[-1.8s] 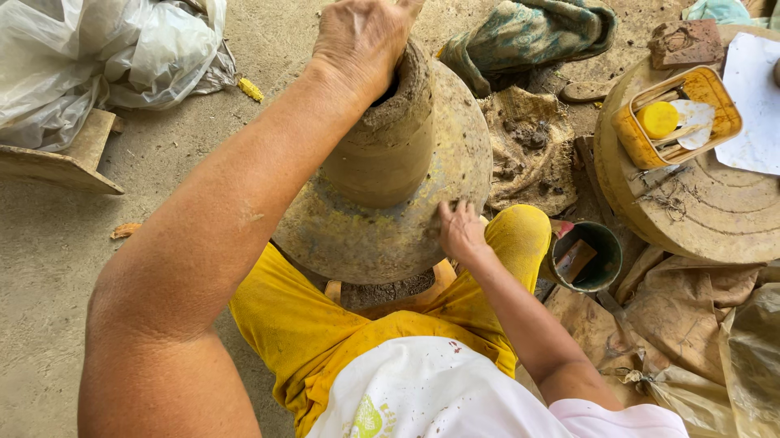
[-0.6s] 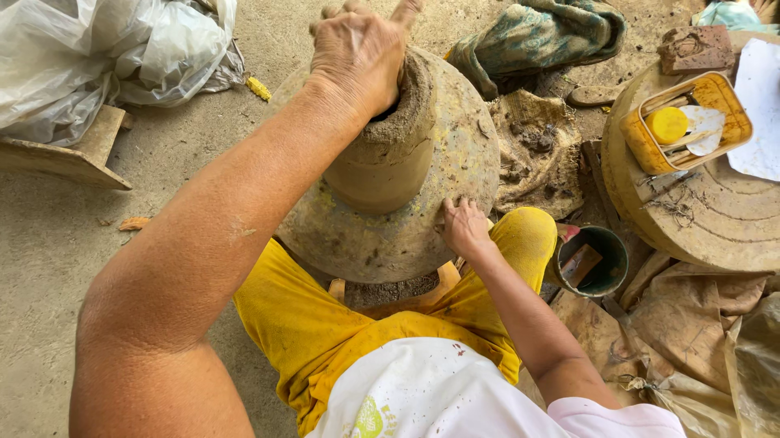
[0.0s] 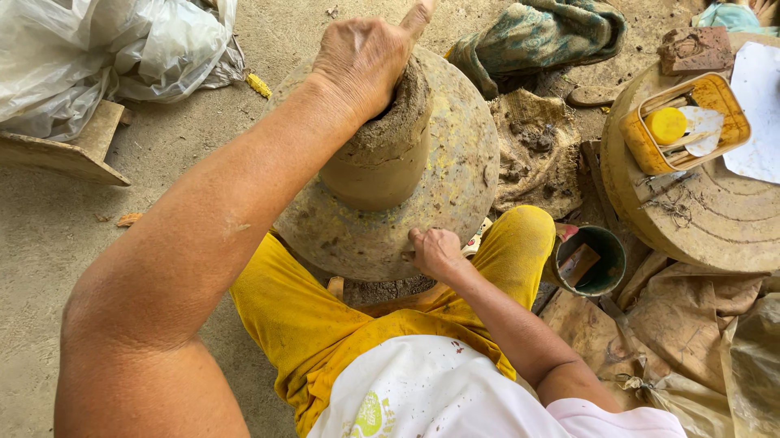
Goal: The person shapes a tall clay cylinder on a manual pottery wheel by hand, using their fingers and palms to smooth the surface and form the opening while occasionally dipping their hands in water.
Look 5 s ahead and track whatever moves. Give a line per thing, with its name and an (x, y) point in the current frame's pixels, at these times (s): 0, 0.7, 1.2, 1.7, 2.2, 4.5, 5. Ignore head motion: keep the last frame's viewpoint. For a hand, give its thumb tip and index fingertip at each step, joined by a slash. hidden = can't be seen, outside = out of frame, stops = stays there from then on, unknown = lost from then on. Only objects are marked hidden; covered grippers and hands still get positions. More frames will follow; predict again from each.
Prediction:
tall clay cylinder: (379, 131) (373, 130) (373, 130) (371, 127) (369, 126) (389, 120) (392, 122)
left hand: (377, 62)/outside (363, 62)/outside (354, 59)/outside (349, 69)/outside (340, 48)/(319, 24) (376, 34)/(381, 20) (385, 39)/(382, 19)
right hand: (401, 256)/(419, 240) (442, 219)/(455, 192) (419, 246)/(439, 224) (396, 269)/(407, 250) (433, 231)/(446, 218) (448, 222)/(457, 210) (410, 257)/(426, 245)

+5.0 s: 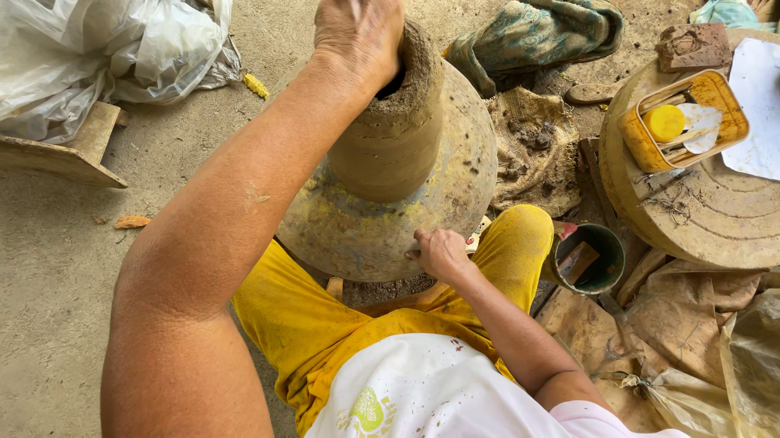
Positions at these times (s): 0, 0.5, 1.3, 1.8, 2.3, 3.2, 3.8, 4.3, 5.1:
round pottery wheel: (380, 168) (378, 170) (382, 164) (381, 166) (372, 153) stops
tall clay cylinder: (386, 119) (384, 124) (385, 128) (377, 132) (362, 122) (365, 113) (354, 105) (366, 119) (366, 119)
left hand: (378, 37)/(374, 16) (376, 56)/(361, 3) (352, 27)/outside (347, 53)/(321, 26) (288, 26)/outside (348, 134)/(279, 49) (366, 161)/(292, 101) (214, 200)/(237, 173) (179, 238)/(217, 208)
right hand: (406, 255)/(422, 242) (428, 236)/(442, 215) (392, 274)/(401, 257) (400, 267)/(408, 248) (455, 150)/(453, 128) (472, 67)/(431, 28) (469, 54)/(467, 46) (620, 154)/(628, 148) (550, 249)/(555, 250)

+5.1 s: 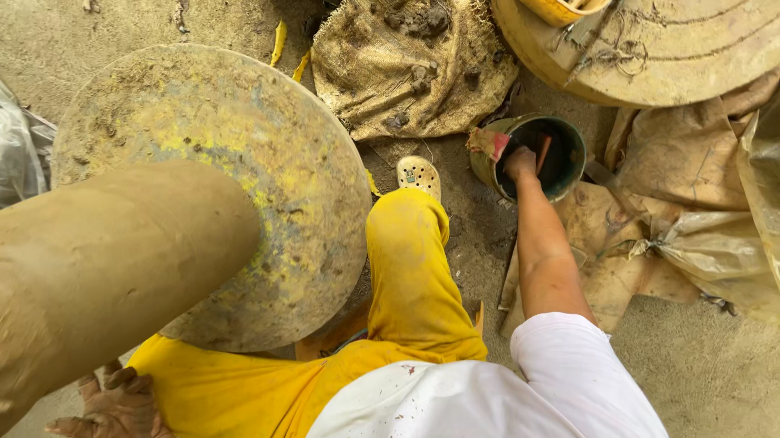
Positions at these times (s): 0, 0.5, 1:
round pottery wheel: (210, 197) (210, 197) (257, 208)
left hand: (42, 429)/(76, 359) (67, 401)/(99, 336) (148, 312)/(126, 329)
right hand: (504, 156)/(512, 152) (507, 160)/(512, 151) (505, 133)/(494, 124)

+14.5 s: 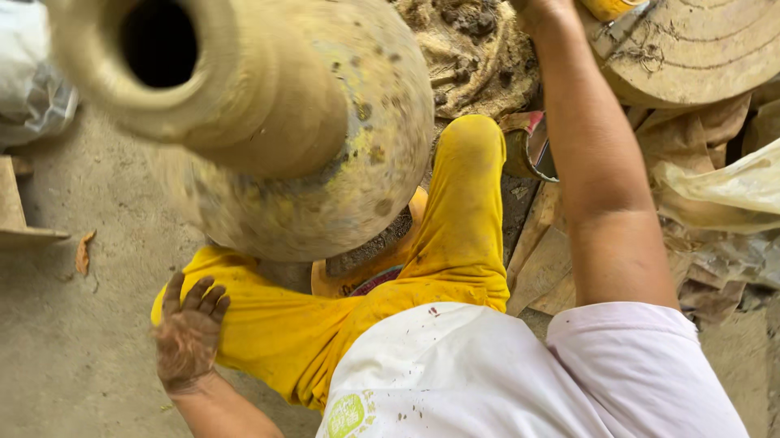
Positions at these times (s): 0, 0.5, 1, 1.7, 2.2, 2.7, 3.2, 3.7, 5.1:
muddy red cloth: (524, 123) (524, 123) (524, 123) (524, 123) (524, 123) (530, 110) (535, 96) (518, 155) hidden
left hand: (147, 334)/(177, 275) (100, 358)/(130, 303) (91, 358)/(123, 308) (92, 314)/(106, 277) (77, 311)/(103, 270) (74, 321)/(101, 279) (101, 308)/(94, 282) (75, 329)/(94, 291) (76, 332)/(93, 297)

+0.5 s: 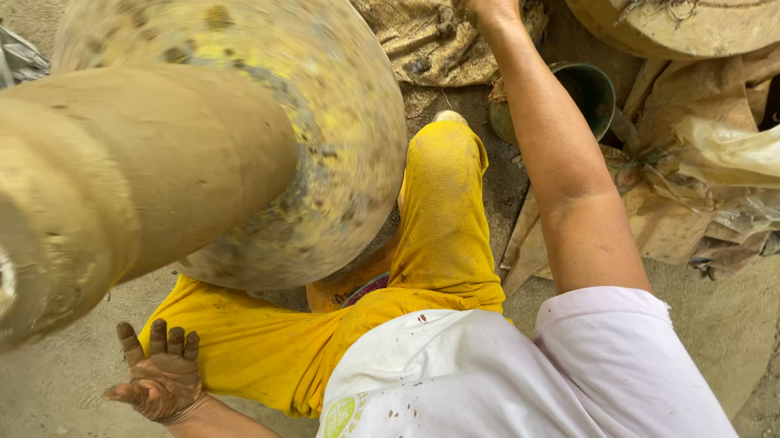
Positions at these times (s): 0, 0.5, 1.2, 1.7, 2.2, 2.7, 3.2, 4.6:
muddy red cloth: (500, 92) (500, 92) (500, 92) (500, 92) (513, 76) (528, 60) (515, 123) hidden
left hand: (111, 398)/(132, 337) (103, 398)/(126, 342) (90, 363)/(100, 318) (75, 364)/(95, 314) (73, 375)/(95, 323) (100, 353)/(92, 323) (79, 378)/(94, 332) (82, 379)/(95, 336)

